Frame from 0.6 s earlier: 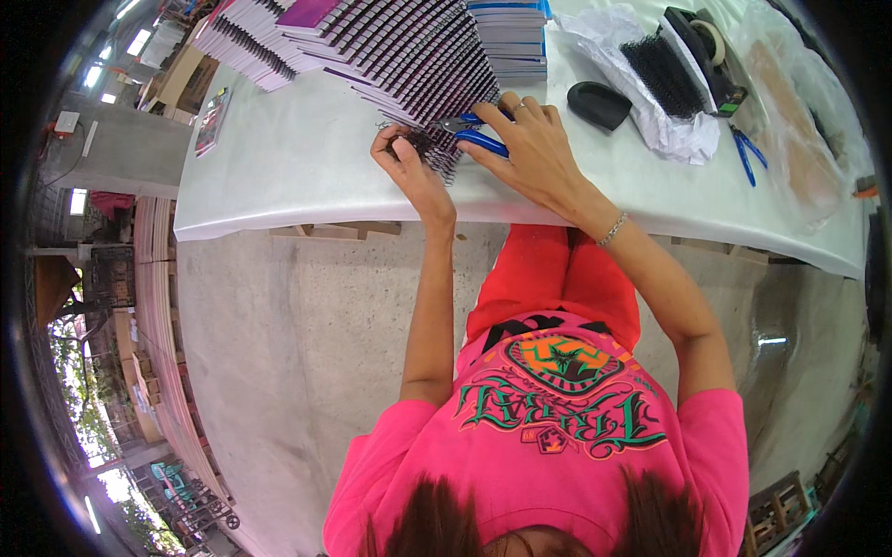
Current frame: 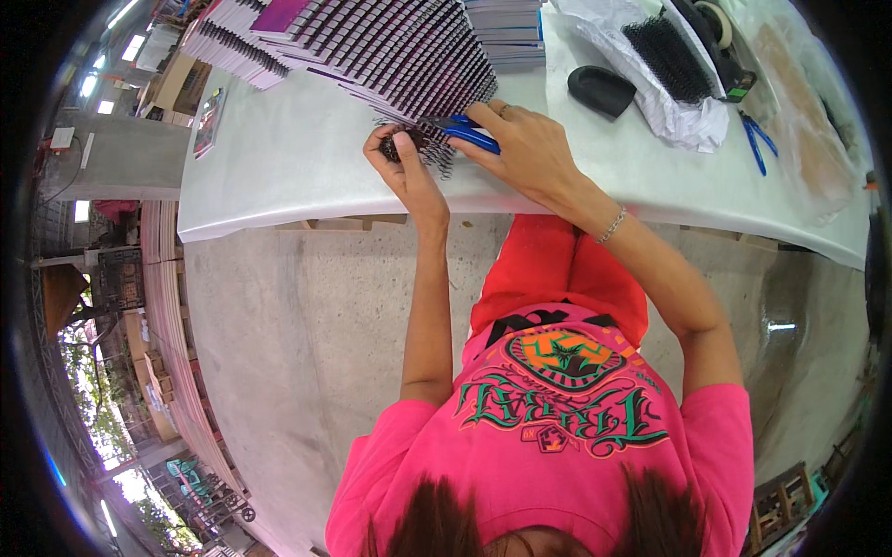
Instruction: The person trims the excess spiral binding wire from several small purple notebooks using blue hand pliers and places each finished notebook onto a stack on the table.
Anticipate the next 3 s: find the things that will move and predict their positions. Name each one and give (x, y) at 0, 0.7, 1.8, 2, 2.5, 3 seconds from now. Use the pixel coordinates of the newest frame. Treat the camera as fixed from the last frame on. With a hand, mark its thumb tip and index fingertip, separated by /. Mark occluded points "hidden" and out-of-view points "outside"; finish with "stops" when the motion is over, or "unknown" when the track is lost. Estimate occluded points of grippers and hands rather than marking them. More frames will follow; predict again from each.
blue-handled cutting pliers: (464, 131) (462, 138) (471, 142) (471, 141) (466, 145) (473, 146)
bunch of black spiral wire offcuts: (394, 145) (399, 149) (402, 154) (412, 154) stops
left hand: (399, 135)/(389, 127) (416, 135)/(401, 131) (412, 143)/(396, 135) (432, 145)/(404, 137) (424, 144)/(408, 138) (436, 147)/(411, 139)
right hand: (456, 145)/(473, 117) (456, 153)/(471, 129) (467, 156)/(480, 125) (466, 157)/(479, 124) (462, 158)/(478, 139) (470, 160)/(482, 129)

